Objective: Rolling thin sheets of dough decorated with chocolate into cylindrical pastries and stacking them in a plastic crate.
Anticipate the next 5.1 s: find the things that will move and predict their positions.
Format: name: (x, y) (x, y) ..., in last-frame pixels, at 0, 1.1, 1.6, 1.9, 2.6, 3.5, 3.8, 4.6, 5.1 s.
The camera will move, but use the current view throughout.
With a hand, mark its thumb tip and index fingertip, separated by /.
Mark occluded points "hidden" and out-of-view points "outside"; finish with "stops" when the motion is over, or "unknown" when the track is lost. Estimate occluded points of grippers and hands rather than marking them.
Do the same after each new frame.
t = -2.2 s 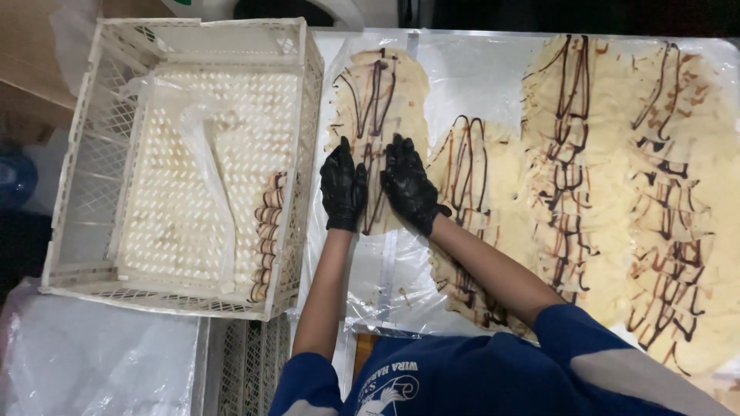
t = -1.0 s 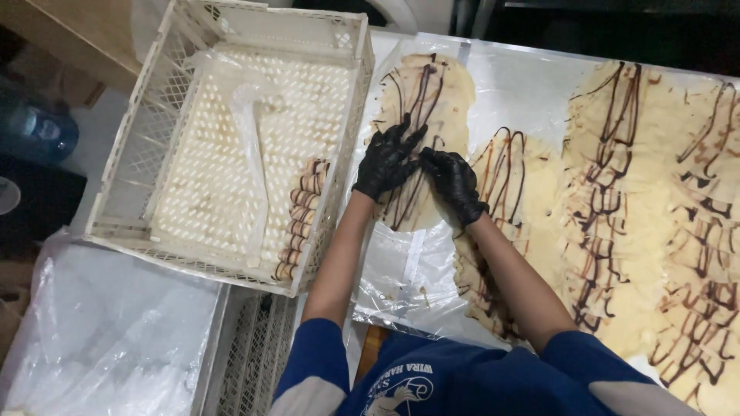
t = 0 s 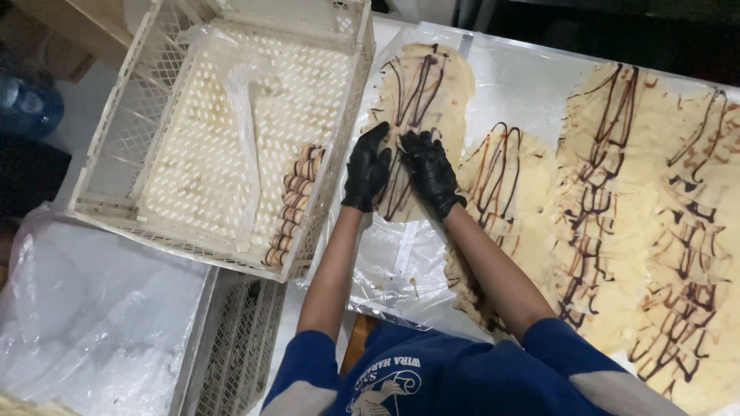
chocolate-striped dough sheet: (401, 173) (402, 190) (403, 232) (428, 242) (513, 152) (506, 148) stops
chocolate-striped dough sheet: (424, 88) (424, 88) (424, 88) (424, 88) (424, 88) (424, 88) (414, 87) (415, 95) (405, 124)
left hand: (391, 146)/(391, 132) (379, 221)/(385, 210) (375, 231)/(368, 227) (391, 224)/(384, 219) (470, 184)/(462, 168) (387, 145)/(386, 124) (388, 143)/(387, 123) (386, 143)/(400, 123) (405, 125)/(407, 121)
right hand: (411, 158)/(401, 140) (431, 200)/(417, 217) (433, 245)/(454, 234) (475, 232)/(508, 223) (568, 176)/(581, 168) (419, 51)/(429, 39) (417, 57)/(425, 56) (413, 72)/(416, 66) (409, 154)/(411, 137)

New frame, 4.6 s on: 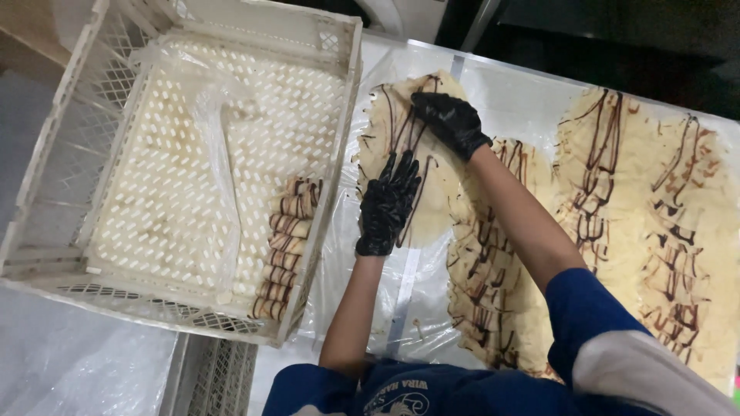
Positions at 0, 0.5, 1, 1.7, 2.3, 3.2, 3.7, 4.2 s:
chocolate-striped dough sheet: (414, 122) (400, 150) (405, 163) (405, 213) (416, 231) (432, 248) (446, 256) (525, 146)
left hand: (388, 178)/(401, 155) (403, 154)/(404, 148) (402, 175)/(409, 171) (411, 244)/(396, 240) (436, 251)/(420, 245) (425, 269)/(404, 252) (413, 266)/(409, 253) (477, 160)/(476, 168)
right hand: (416, 102)/(416, 93) (408, 186)/(410, 167) (456, 173)/(427, 182) (467, 231)/(483, 224) (466, 244)/(484, 237) (482, 255)/(447, 268) (519, 249)/(531, 236) (590, 157)/(590, 158)

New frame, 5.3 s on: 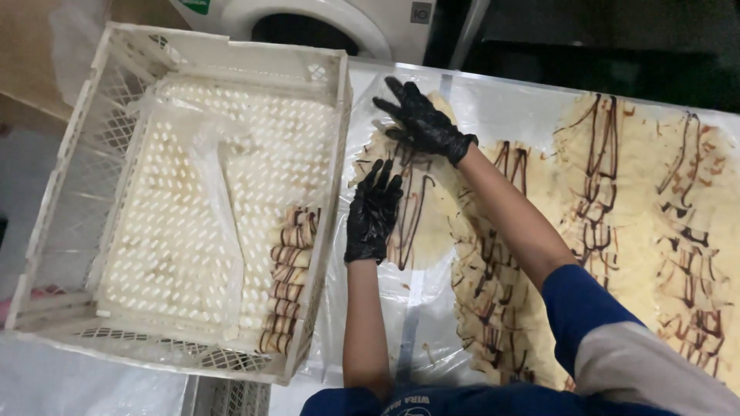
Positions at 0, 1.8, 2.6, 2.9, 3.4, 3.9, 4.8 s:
chocolate-striped dough sheet: (416, 129) (422, 163) (436, 188) (427, 202) (460, 226) (534, 157) (529, 181)
left hand: (364, 182)/(378, 161) (430, 193)/(422, 176) (407, 205)/(394, 191) (395, 218)/(382, 200) (401, 209)/(384, 198) (476, 161)/(459, 150) (392, 187)/(377, 157)
right hand: (385, 129)/(379, 106) (426, 196)/(428, 185) (460, 214)/(450, 228) (459, 213)/(454, 215) (501, 203)/(512, 197) (562, 178)/(570, 177) (404, 196)/(409, 163)

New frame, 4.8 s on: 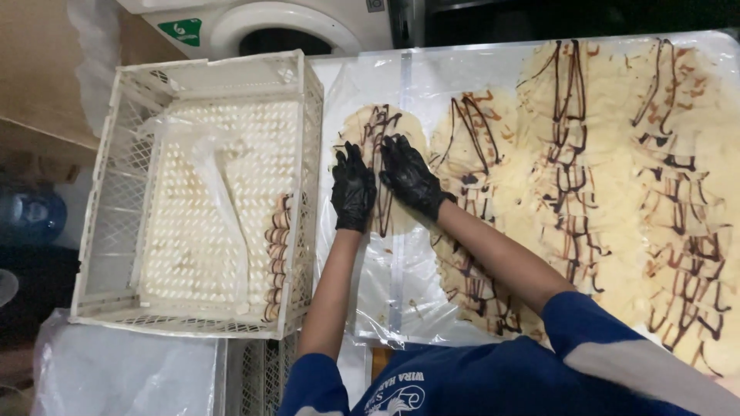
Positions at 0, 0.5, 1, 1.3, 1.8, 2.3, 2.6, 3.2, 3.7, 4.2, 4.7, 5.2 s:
chocolate-striped dough sheet: (384, 191) (384, 191) (384, 191) (385, 193) (382, 210) (385, 238) (393, 258) (479, 87) (473, 107) (474, 120) stops
left hand: (369, 171)/(349, 145) (369, 167)/(357, 146) (368, 167)/(366, 153) (366, 171)/(369, 158) (354, 233)/(353, 220) (362, 254)/(338, 248) (362, 258)/(346, 253) (440, 120)/(420, 104) (385, 145)/(367, 124) (373, 152)/(353, 130) (371, 149)/(357, 142) (364, 147)/(360, 133)
right hand: (380, 177)/(381, 146) (383, 159)/(386, 147) (390, 159)/(380, 133) (382, 153)/(375, 152) (381, 246)/(387, 236) (414, 258)/(408, 254) (428, 247)/(435, 250) (529, 83)/(542, 86) (452, 130)/(462, 117) (378, 159)/(375, 127) (365, 132)/(367, 118) (365, 150)/(357, 132)

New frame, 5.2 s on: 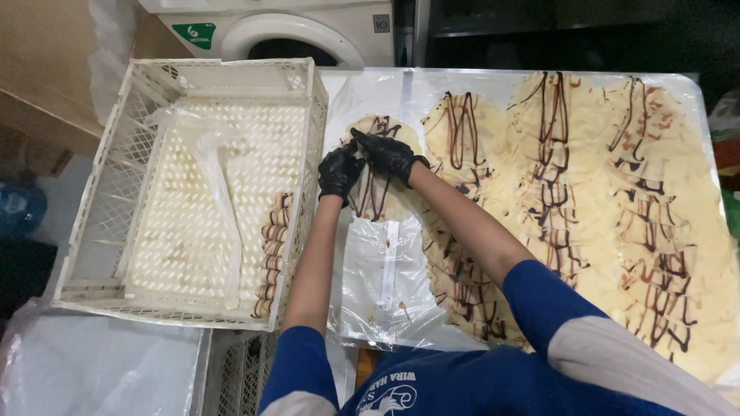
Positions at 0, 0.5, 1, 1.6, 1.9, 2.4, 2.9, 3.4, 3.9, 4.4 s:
chocolate-striped dough sheet: (376, 180) (376, 180) (378, 179) (380, 196) (377, 227) (383, 243) (466, 103) (463, 129) stops
left hand: (362, 156)/(359, 143) (355, 157)/(358, 143) (350, 162)/(354, 149) (340, 216)/(336, 202) (356, 234)/(343, 228) (365, 262)/(344, 249) (437, 124)/(424, 106) (373, 132)/(360, 115) (364, 166)/(352, 143) (369, 215)/(365, 192)
right hand: (362, 159)/(355, 142) (355, 144)/(356, 136) (364, 141)/(367, 135) (379, 231)/(374, 223) (393, 263)/(381, 269) (424, 221)/(440, 215) (512, 93)/(524, 79) (435, 123)/(439, 109) (369, 160)/(372, 141) (374, 155)/(380, 141)

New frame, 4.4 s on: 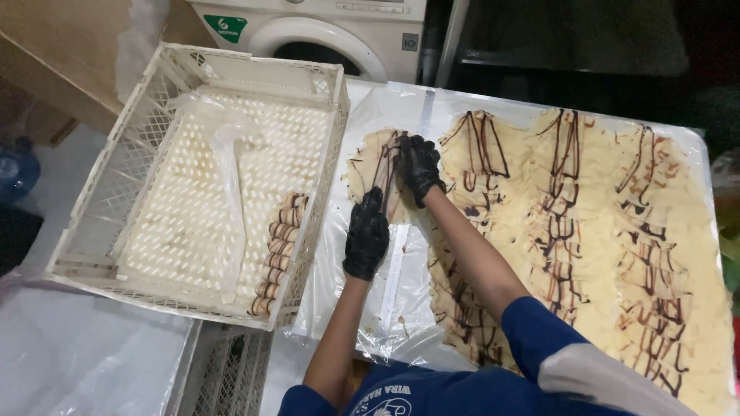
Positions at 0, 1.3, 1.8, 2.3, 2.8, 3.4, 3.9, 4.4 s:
chocolate-striped dough sheet: (386, 179) (385, 201) (379, 241) (370, 278) stops
left hand: (382, 213)/(381, 190) (387, 234)/(369, 222) (371, 268)/(356, 256) (329, 283)/(325, 276) (323, 327)/(328, 317) (352, 287)/(352, 271) (336, 279)/(340, 263) (341, 284)/(351, 272)
right hand: (390, 158)/(396, 146) (386, 267)/(386, 247) (415, 247)/(424, 256) (422, 270)/(437, 268) (410, 326)/(416, 320) (373, 168)/(388, 135) (377, 153)/(386, 135) (378, 151)/(377, 133)

